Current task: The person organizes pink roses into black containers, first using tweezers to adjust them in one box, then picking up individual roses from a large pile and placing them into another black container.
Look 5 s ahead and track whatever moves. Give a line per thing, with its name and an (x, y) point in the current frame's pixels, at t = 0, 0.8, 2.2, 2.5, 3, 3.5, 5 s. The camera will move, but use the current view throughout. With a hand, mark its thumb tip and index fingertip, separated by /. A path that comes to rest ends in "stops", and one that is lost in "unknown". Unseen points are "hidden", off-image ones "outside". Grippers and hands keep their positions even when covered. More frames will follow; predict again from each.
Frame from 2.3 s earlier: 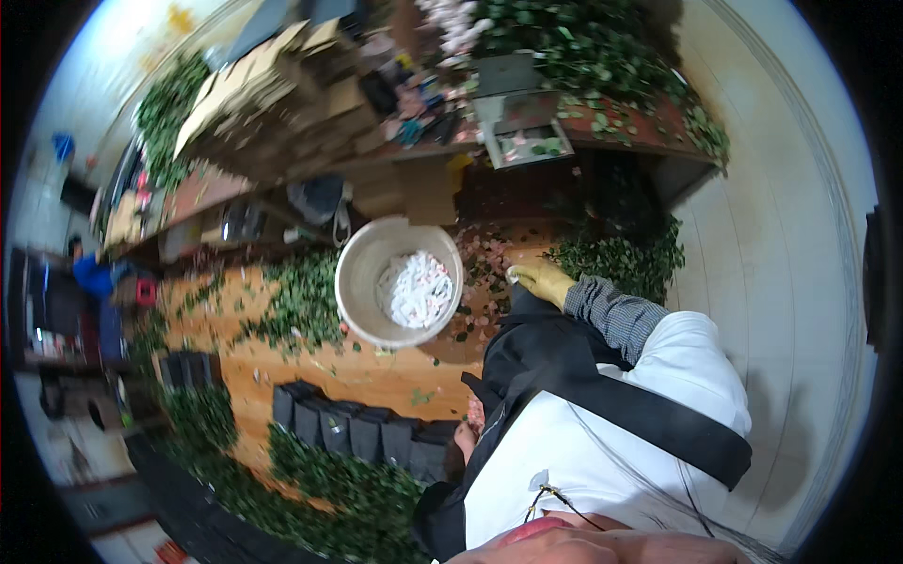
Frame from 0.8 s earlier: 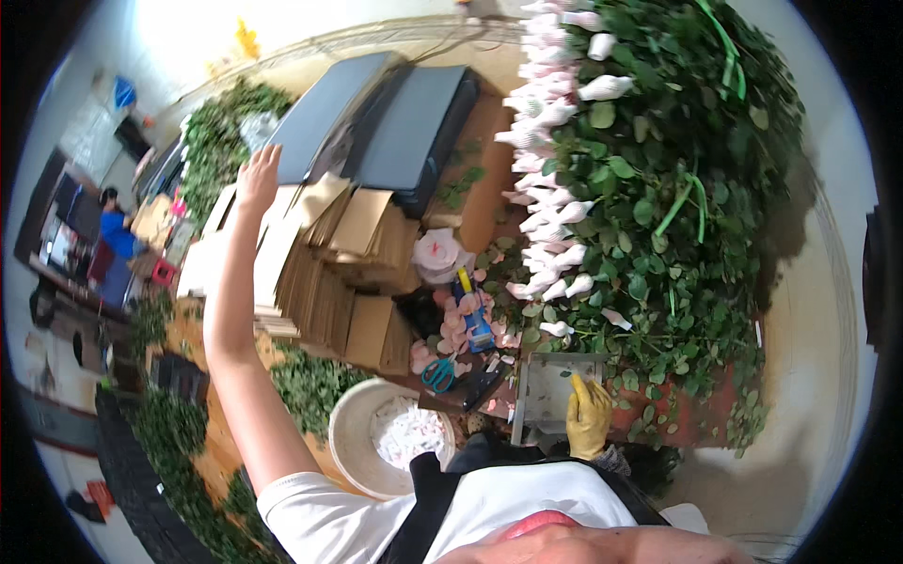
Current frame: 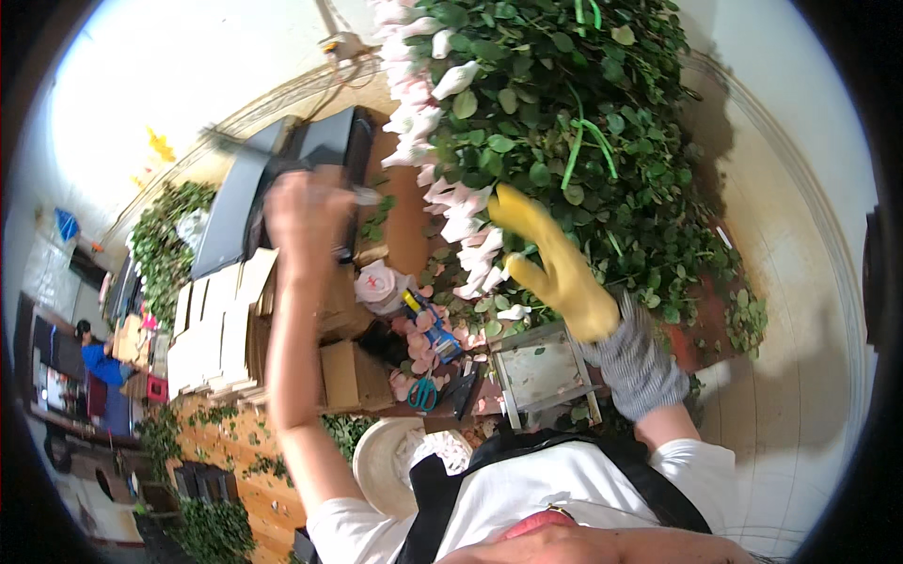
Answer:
black corrugated wrapping sheet: (282, 162) (451, 304) (525, 349) (528, 357) (549, 358) (551, 356) (542, 355)
small brown cardboard piece: hidden hidden hidden hidden (349, 360) (338, 364) (524, 362)
left hand: (331, 188)/(329, 162) (453, 268)/(446, 221) (521, 389)/(521, 363) (542, 394)/(537, 352) (414, 366)/(409, 358) (346, 375)/(335, 363) (542, 380)/(531, 373)
right hand: (506, 260)/(505, 201) (629, 319)/(610, 303) (527, 385)/(492, 352) (565, 414)/(557, 396) (576, 380)/(551, 341) (574, 379)/(550, 342) (598, 337)/(603, 324)

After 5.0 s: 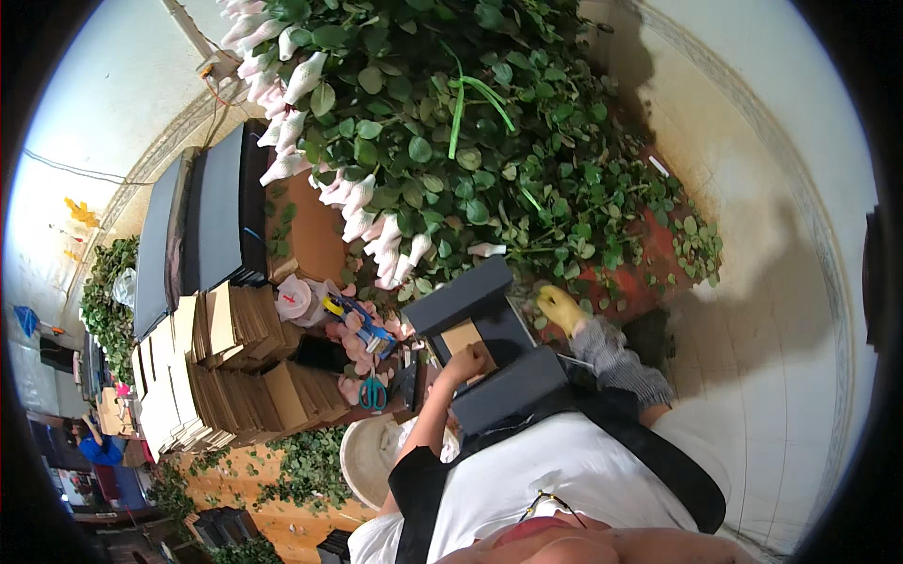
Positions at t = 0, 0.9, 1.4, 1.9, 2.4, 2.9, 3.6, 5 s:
pink rose with leafy stem: hidden hidden (300, 239) (472, 345) hidden hidden hidden hidden
left hand: (487, 356)/(476, 351) (487, 362)/(477, 354) (483, 360)/(477, 351) (461, 359)/(459, 345) (467, 369)/(453, 342) (485, 371)/(482, 344) (475, 362)/(473, 346) (475, 367)/(471, 349)
right hand: (533, 301)/(536, 287) (405, 136)/(393, 110) (455, 199)/(445, 186) (551, 322)/(544, 317) (538, 247)/(545, 233) outside outside outside

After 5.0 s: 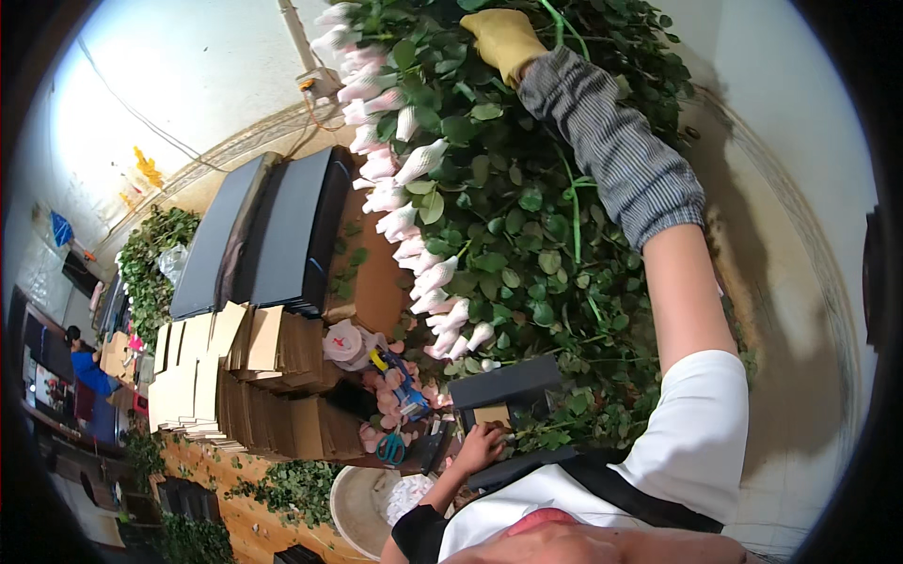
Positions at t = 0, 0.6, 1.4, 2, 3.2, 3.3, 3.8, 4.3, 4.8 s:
pink rose with leafy stem: hidden hidden (488, 415) hidden (505, 432) (503, 434) (492, 437) stops
pink rose with leafy stem: hidden hidden hidden hidden (493, 404) (498, 410) (472, 414) (490, 411) (506, 405)
white mesh bud sleeve: hidden hidden hidden hidden (493, 405) (499, 411) (475, 414) (491, 410) (501, 405)
left hand: (502, 445)/(504, 428) (503, 438)/(506, 424) (505, 434)/(502, 419) (497, 434)/(493, 416) (508, 437)/(507, 418) (504, 443)/(503, 423) (487, 423)/(478, 415) (500, 420)/(488, 412) (500, 423)/(489, 408)
right hand: (484, 38)/(477, 30) outside (599, 397)/(586, 391) (583, 298)/(589, 262) (599, 404)/(596, 390) (610, 393)/(600, 385) (577, 393)/(575, 383) (600, 420)/(604, 383) (602, 404)/(598, 386)

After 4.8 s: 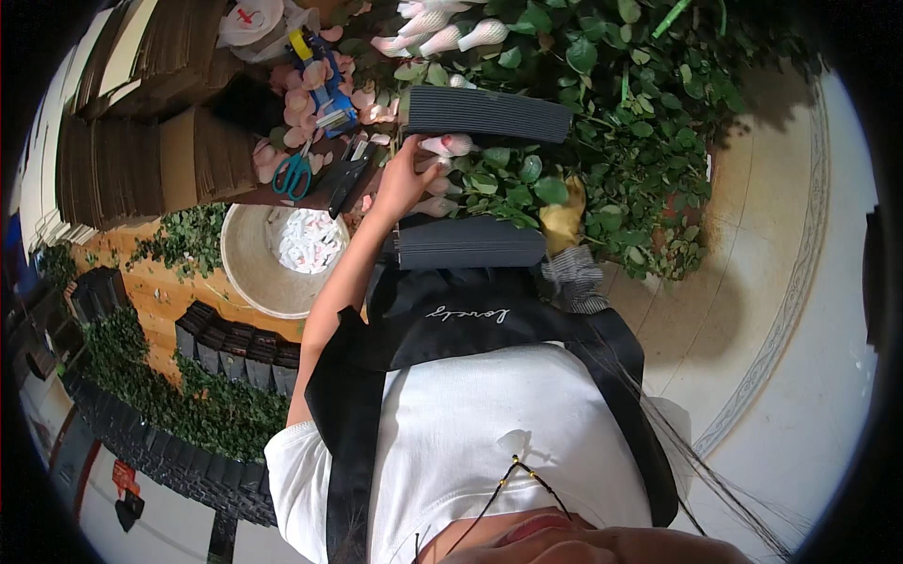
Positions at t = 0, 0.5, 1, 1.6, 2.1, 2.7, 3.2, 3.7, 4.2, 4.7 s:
pink rose with leafy stem: (450, 145) (444, 146) (444, 146) (444, 146) (444, 146) (444, 146) (444, 146) (444, 146) (470, 150) (468, 156)
left hand: (439, 168)/(428, 144) (429, 211)/(408, 212) (420, 193)/(402, 181) (387, 179)/(380, 185) (401, 173)/(398, 186) (431, 150)/(414, 154) (441, 154)/(431, 156) (366, 192)/(360, 203) (472, 169)/(465, 150) (460, 172)/(451, 162)
right hand: (558, 191)/(564, 170) (454, 219)/(462, 207) (463, 193)/(475, 184) (471, 172)/(475, 164) (472, 169)/(472, 174) (479, 175)/(485, 174) (479, 161)/(489, 160) (479, 176)/(484, 165) (486, 166)/(495, 155) (496, 188)/(508, 186)

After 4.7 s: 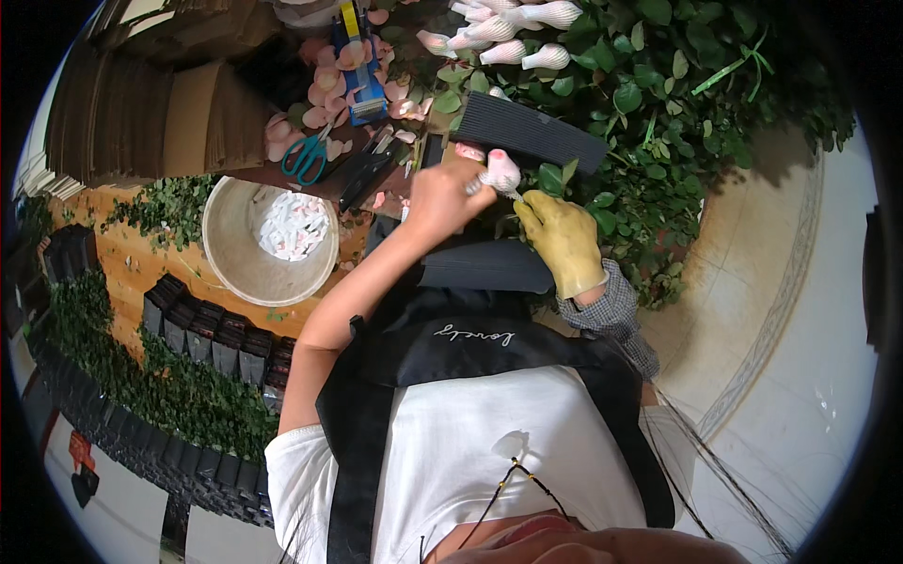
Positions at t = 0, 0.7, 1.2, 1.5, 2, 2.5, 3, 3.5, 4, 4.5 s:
pink rose with leafy stem: (501, 171) (501, 163) (476, 156) (476, 156) (476, 156) (476, 156) (476, 156) (487, 164) (496, 161) (487, 159)
pink rose with leafy stem: (468, 151) (468, 151) (468, 151) (468, 151) (468, 151) (468, 151) (468, 151) (471, 161) (474, 172) (477, 173)
left hand: (490, 185)/(481, 173) (334, 231)/(319, 223) (416, 198)/(426, 200) (419, 212)/(432, 201) (421, 211)/(433, 200) (457, 217)/(458, 197) (458, 194)/(444, 170) (463, 188)/(446, 166) (475, 185)/(465, 160) (477, 184)/(468, 162)
right hand: (521, 206)/(531, 207) (523, 187)/(528, 181) (485, 210)/(486, 192) (475, 223)/(479, 208) (471, 226)/(471, 198) (482, 195)/(484, 177) (475, 204)/(471, 183) (502, 193)/(497, 176) (507, 185)/(498, 166) (509, 183)/(500, 163)

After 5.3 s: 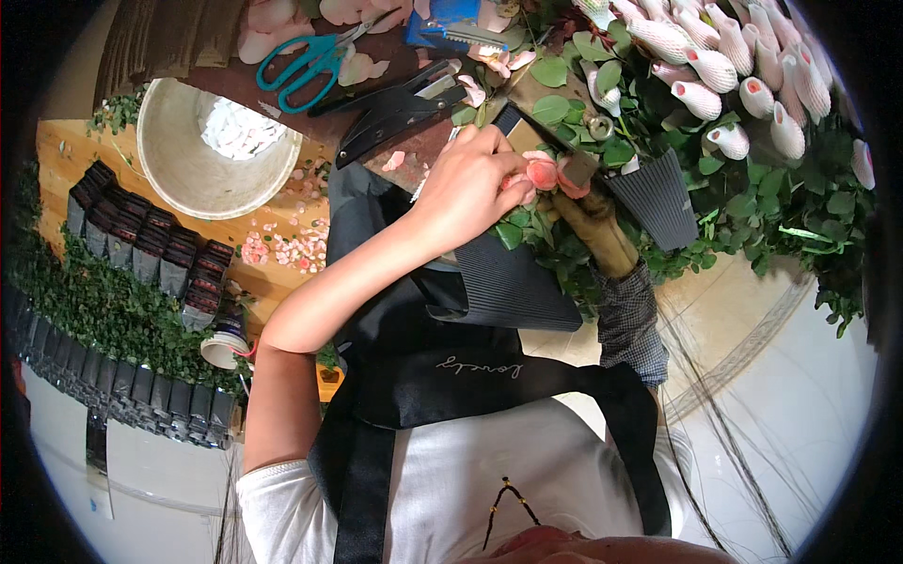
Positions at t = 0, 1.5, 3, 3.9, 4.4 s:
pink rose with leafy stem: (574, 175) (629, 329) (626, 355) (609, 355) (611, 354)
pink rose with leafy stem: (540, 171) (607, 244) (608, 271) (596, 269) (603, 264)
left hand: (523, 189)/(521, 167) (580, 285)/(591, 276) (581, 329)/(593, 319) (570, 336)/(594, 319) (566, 328)/(586, 321)
right hand: (547, 196)/(543, 163) (574, 291)/(578, 266) (577, 306)/(582, 281) (565, 309)/(561, 279) (573, 305)/(577, 277)

